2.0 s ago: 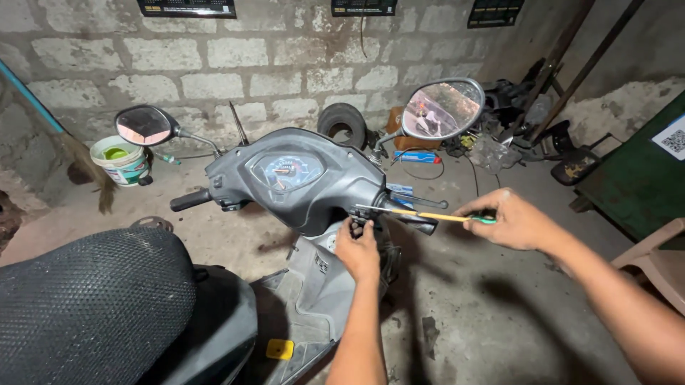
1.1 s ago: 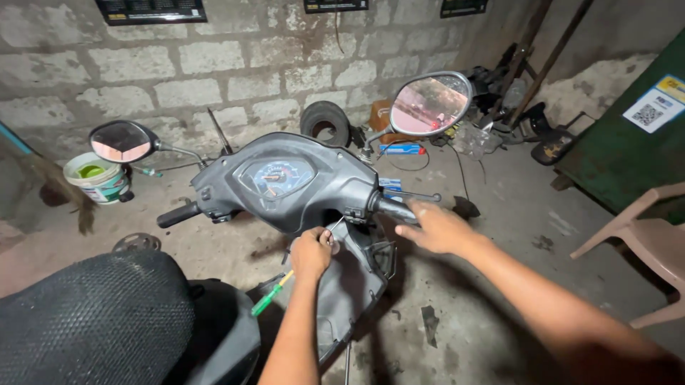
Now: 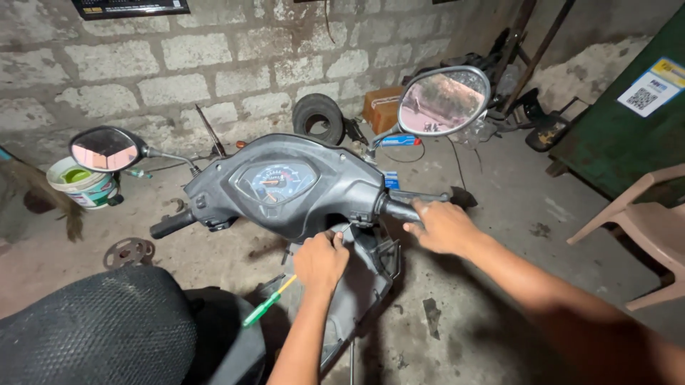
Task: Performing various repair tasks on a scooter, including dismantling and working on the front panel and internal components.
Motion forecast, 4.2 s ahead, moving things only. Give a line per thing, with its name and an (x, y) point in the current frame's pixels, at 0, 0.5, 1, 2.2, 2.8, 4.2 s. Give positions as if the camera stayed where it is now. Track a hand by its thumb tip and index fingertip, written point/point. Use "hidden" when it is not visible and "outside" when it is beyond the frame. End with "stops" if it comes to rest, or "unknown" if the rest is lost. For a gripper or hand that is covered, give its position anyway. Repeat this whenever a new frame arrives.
yellow and green screwdriver: (287, 284) (274, 264) (275, 257) (378, 294) (396, 243) (348, 212)
left hand: (340, 234)/(333, 239) (343, 234)/(335, 241) (345, 228)/(331, 240) (337, 245)/(350, 250) (357, 220)/(364, 230) (362, 221)/(364, 230)
right hand: (408, 227)/(417, 201) (408, 233)/(419, 215) (420, 232)/(412, 201) (387, 325)/(385, 310) (429, 264)/(424, 252) (369, 203)/(370, 197)

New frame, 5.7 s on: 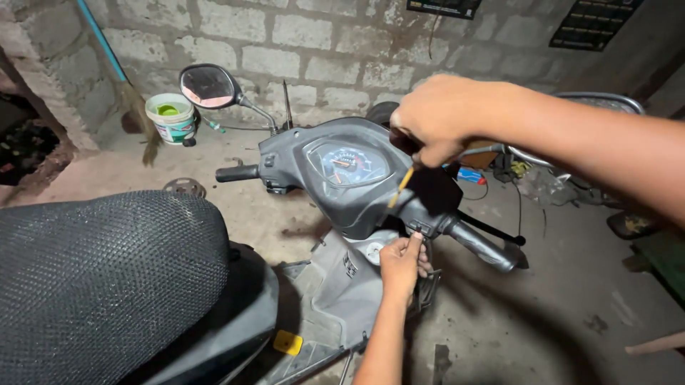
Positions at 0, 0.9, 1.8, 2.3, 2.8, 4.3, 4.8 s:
yellow and green screwdriver: (404, 184) (484, 305) (413, 326) (417, 332) (397, 315) (310, 247) (314, 239)
grey scooter handlebar with speedometer: (353, 176) (370, 169) (378, 185) (380, 180) (375, 180) (368, 163) (359, 162)
left hand: (418, 234)/(422, 251) (425, 231)/(428, 236) (421, 281)/(426, 299) (432, 291)/(436, 306) (399, 317)/(397, 318) (353, 230)/(349, 234) (361, 228)/(358, 227)
right hand: (424, 160)/(405, 145) (508, 341)/(499, 320) (464, 305)/(464, 298) (481, 295)/(490, 256) (491, 292)/(492, 228) (480, 246)/(485, 253) (475, 245)/(483, 255)

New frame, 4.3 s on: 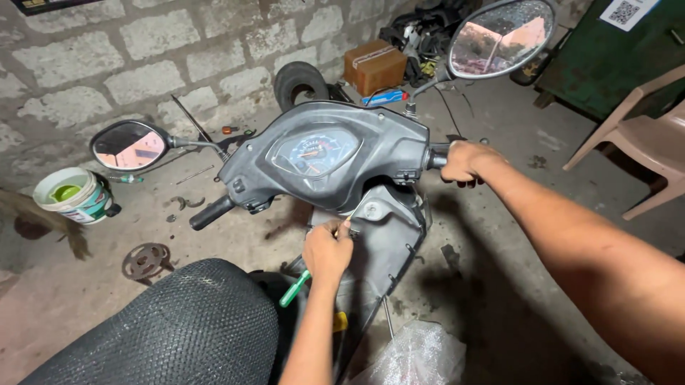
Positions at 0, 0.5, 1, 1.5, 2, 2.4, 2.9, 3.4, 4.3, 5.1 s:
yellow and green screwdriver: (319, 259) (320, 250) (317, 242) (339, 258) (332, 249) (345, 253) (354, 214) (348, 250) (352, 233) (412, 316)
grey scooter handlebar with speedometer: (323, 156) (316, 160) (311, 162) (306, 166) (305, 164) (301, 162) (298, 162) (301, 161) (298, 165) (304, 169)
left hand: (347, 222)/(343, 227) (354, 217)/(349, 217) (355, 213)/(351, 214) (368, 219)/(365, 221) (357, 212)/(353, 218) (365, 217)/(367, 219) (365, 205)/(368, 203) (367, 214)/(368, 213) (387, 188)/(387, 193) (477, 296)/(469, 292)
right hand: (450, 176)/(455, 179) (447, 178)/(456, 182) (446, 179)/(452, 186) (444, 180)/(448, 188) (453, 183)/(453, 178) (446, 178)/(447, 174) (442, 176)/(443, 170) (443, 175)/(443, 168) (443, 177)/(446, 169) (455, 188)/(455, 183)

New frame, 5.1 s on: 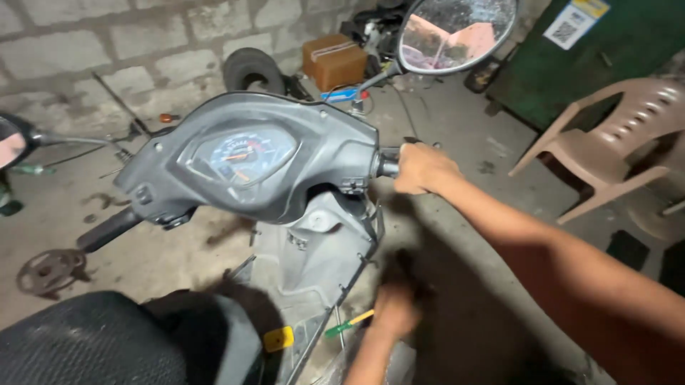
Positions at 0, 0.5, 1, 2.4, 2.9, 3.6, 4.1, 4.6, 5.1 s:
yellow and green screwdriver: (366, 314) (387, 337) (418, 370) (418, 315) (367, 302) (422, 245) (402, 202) (365, 215) (322, 180)
grey scooter handlebar with speedometer: (250, 158) (250, 163) (248, 158) (230, 159) stops
left hand: (429, 291)/(423, 288) (398, 281)/(390, 299) (391, 317)/(393, 334) (351, 271)/(368, 276) (288, 257)/(302, 258) (324, 193)/(335, 200) (339, 183)/(343, 193) (335, 187)/(336, 192) (336, 192)/(343, 197)
right hand: (410, 181)/(410, 176) (408, 191)/(406, 181) (407, 211)/(391, 165) (411, 339)/(393, 311) (394, 326)/(388, 326) (459, 264)/(450, 254) (452, 220)/(437, 208) (400, 258)/(400, 240) (332, 155)/(309, 132)

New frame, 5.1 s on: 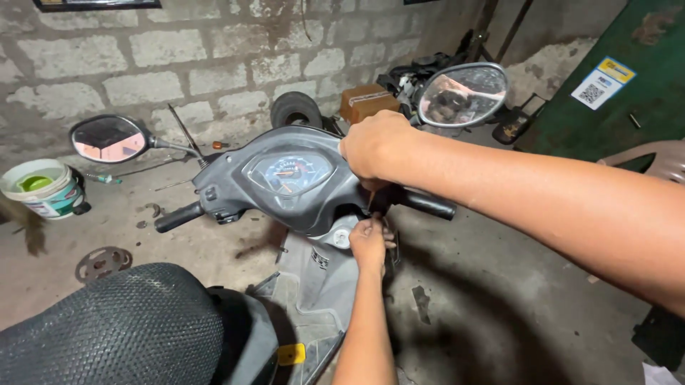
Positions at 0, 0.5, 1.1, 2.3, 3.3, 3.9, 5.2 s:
yellow and green screwdriver: (371, 199) (395, 203) (391, 231) (341, 192) (361, 202) (414, 200) (395, 256)
left hand: (375, 216)/(380, 222) (378, 214)/(383, 221) (376, 214)/(381, 223) (366, 213)/(366, 220) (368, 211)/(373, 223) (359, 209)/(367, 220) (365, 209)/(373, 222)
right hand: (382, 180)/(365, 162) (432, 207)/(430, 198) (413, 264)/(424, 252) (336, 173)/(324, 172) (382, 192)/(388, 191) (462, 207)/(466, 199) (408, 292)/(405, 265)

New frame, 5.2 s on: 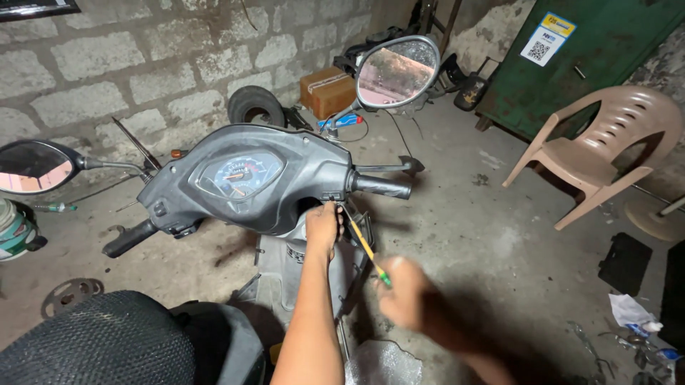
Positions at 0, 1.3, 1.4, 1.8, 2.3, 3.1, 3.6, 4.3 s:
yellow and green screwdriver: (365, 246) (392, 247) (400, 235) (415, 192) (418, 165) (368, 169) (369, 167) (374, 165)
grey scooter handlebar with speedometer: (248, 180) (248, 180) (248, 180) (248, 180) (248, 180) (259, 182) (262, 180) (267, 182)
left hand: (331, 201)/(342, 213) (338, 208)/(346, 217) (341, 207)/(348, 216) (343, 207)/(351, 214) (341, 206)/(352, 212) (343, 210)/(356, 215) (348, 214)/(358, 217) (373, 271)/(380, 273)
right hand: (383, 281)/(376, 254) (406, 277)/(397, 256) (421, 258)/(409, 241) (440, 199)/(423, 190) (462, 169)/(450, 159) (372, 176)/(396, 182) (374, 176)/(395, 182) (378, 173)/(401, 178)

